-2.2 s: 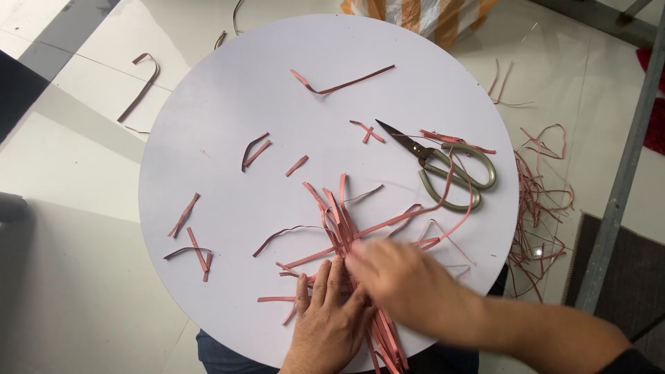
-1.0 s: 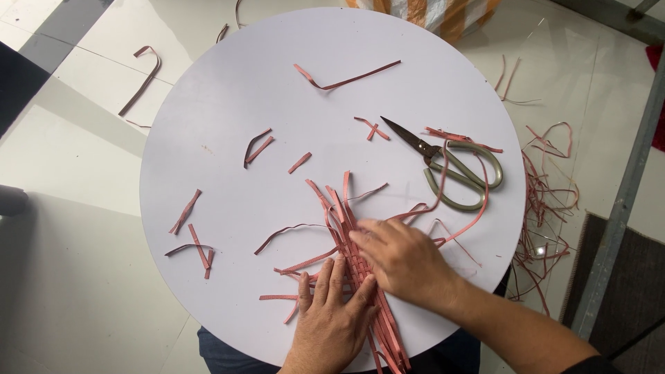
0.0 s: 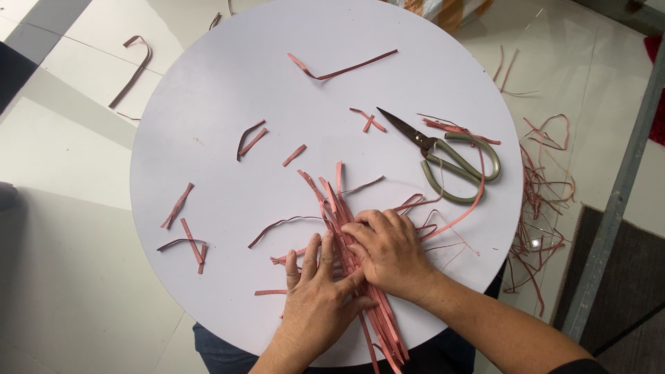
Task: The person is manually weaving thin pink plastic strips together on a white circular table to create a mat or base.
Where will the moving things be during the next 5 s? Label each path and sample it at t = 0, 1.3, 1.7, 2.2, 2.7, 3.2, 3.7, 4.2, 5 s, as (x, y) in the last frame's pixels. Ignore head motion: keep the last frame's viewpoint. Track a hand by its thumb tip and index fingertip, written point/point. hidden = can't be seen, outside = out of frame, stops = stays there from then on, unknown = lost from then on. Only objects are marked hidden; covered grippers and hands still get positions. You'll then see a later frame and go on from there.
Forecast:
left hand: (372, 299)/(368, 261) (374, 297)/(365, 269) (378, 297)/(365, 268) (377, 295)/(364, 270) (376, 300)/(367, 269) (375, 295)/(368, 268) (338, 279)/(350, 266) (331, 274)/(347, 259) (325, 281)/(348, 267)
right hand: (353, 245)/(346, 228) (353, 245)/(352, 237) (348, 245)/(352, 235) (353, 257)/(355, 233) (353, 252)/(357, 233) (355, 252)/(357, 237) (375, 251)/(363, 247) (383, 243)/(365, 246) (376, 261)/(371, 260)

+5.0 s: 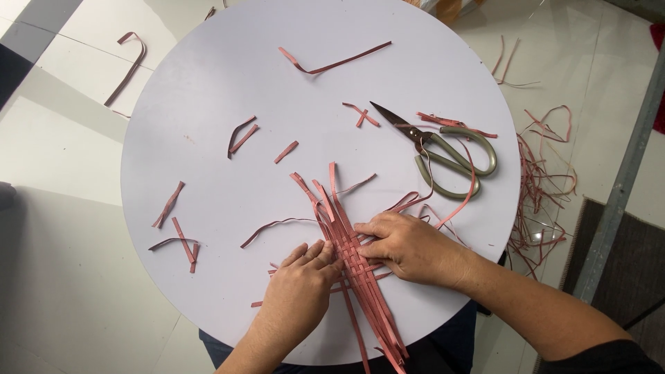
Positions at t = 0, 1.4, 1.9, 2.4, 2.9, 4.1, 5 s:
left hand: (317, 277)/(341, 263) (324, 282)/(340, 263) (327, 282)/(342, 263) (333, 289)/(343, 262) (330, 288)/(345, 264) (332, 291)/(348, 266) (334, 283)/(349, 264)
right hand: (368, 257)/(362, 256) (365, 263)/(361, 261) (367, 260)/(363, 259) (369, 278)/(361, 261) (372, 272)/(363, 258) (361, 280)/(369, 273) (362, 275)/(365, 275)

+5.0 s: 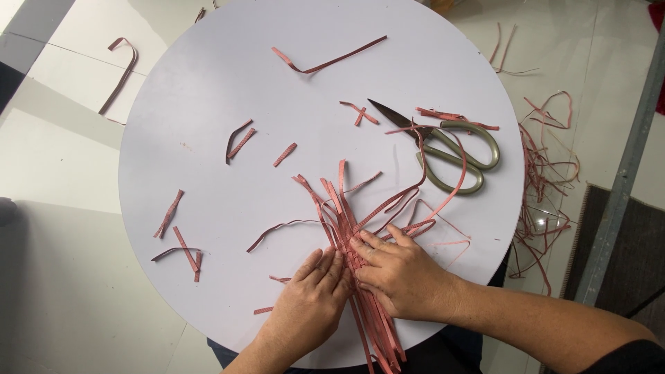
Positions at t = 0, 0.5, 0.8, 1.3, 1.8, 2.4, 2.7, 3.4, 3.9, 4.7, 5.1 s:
left hand: (335, 288)/(349, 268) (333, 284)/(349, 269) (343, 284)/(345, 275) (338, 282)/(342, 274) (332, 290)/(339, 257) (348, 284)/(347, 254) (344, 289)/(355, 255) (367, 293)/(356, 256) (362, 297)/(337, 264) (350, 299)/(329, 264) (355, 297)/(334, 259)
right hand: (362, 279)/(365, 278) (359, 273)/(360, 269) (355, 284)/(350, 230) (353, 281)/(350, 238) (353, 280)/(350, 243) (353, 284)/(352, 250) (367, 289)/(361, 243) (383, 312)/(379, 282) (349, 269)/(345, 257) (346, 283)/(341, 258) (348, 282)/(345, 258)

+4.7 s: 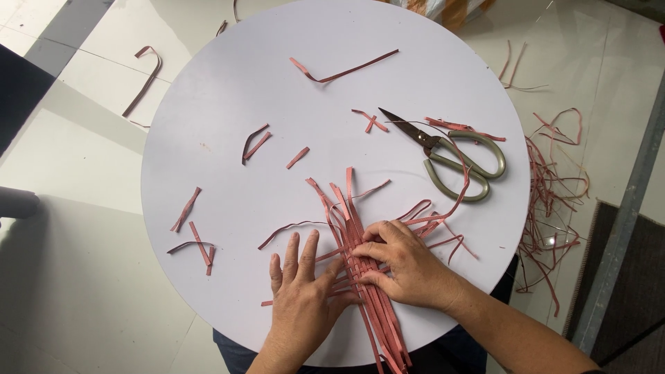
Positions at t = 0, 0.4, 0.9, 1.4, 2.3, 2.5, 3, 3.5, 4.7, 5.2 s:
left hand: (361, 296)/(343, 260) (366, 294)/(347, 256) (371, 294)/(351, 256) (372, 293)/(353, 255) (376, 286)/(354, 252) stops
right hand: (358, 279)/(354, 254) (361, 278)/(358, 254) (361, 271)/(362, 253) (362, 269)/(365, 256) (362, 268)/(363, 233) (364, 259)/(366, 237) (371, 230)/(378, 233) (384, 247)/(367, 224) (362, 260)/(364, 236) (362, 258)/(363, 239)

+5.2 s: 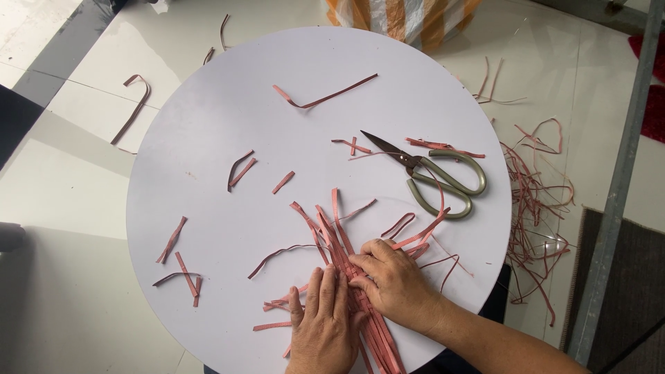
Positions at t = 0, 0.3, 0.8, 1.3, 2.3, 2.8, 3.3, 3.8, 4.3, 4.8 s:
woven pink strip mat: (354, 282) (357, 281) (365, 298) (365, 305) (294, 336) (321, 324) (349, 340) stops
long pink plastic strip: hidden hidden hidden hidden hidden (517, 217) (484, 270) outside outside (380, 365)
left hand: (367, 308)/(342, 274) (366, 308)/(343, 273) (366, 311)/(344, 272) (368, 311)/(355, 270) (306, 342)/(278, 306) (333, 335)/(307, 297) (350, 346)/(352, 329) outside/(404, 343) outside (334, 360)/(352, 371)
right hand: (351, 279)/(351, 260) (351, 278)/(350, 260) (356, 284)/(350, 263) (365, 293)/(362, 251) (413, 219)/(419, 195) (491, 215)/(488, 214) unknown

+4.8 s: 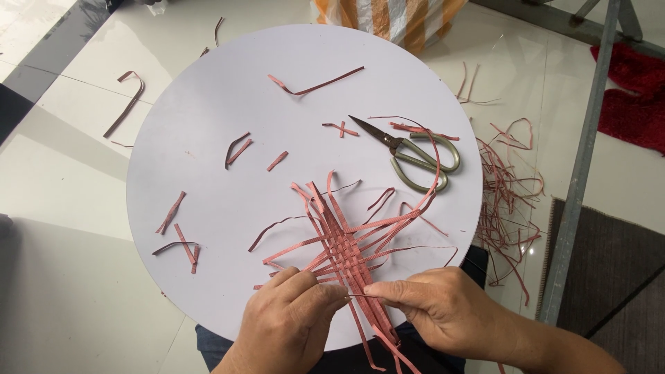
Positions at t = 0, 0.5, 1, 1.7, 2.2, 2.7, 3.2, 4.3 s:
long pink plastic strip: (369, 296) (388, 267) (452, 205) (430, 185) (411, 178) (411, 170) (406, 167) (424, 174)
left hand: (329, 288)/(345, 297) (333, 279)/(356, 289) (345, 273)/(344, 242) (355, 276)/(344, 242) (353, 276)/(343, 243) (353, 276)/(343, 243) (351, 275)/(342, 242) (359, 291)/(342, 251)
right hand: (399, 299)/(368, 289) (382, 280)/(367, 275) (396, 223)/(374, 219) (361, 205)/(350, 210) (334, 209)/(335, 217) (340, 208)/(346, 212) (328, 217)/(331, 220) (372, 254)/(364, 245)

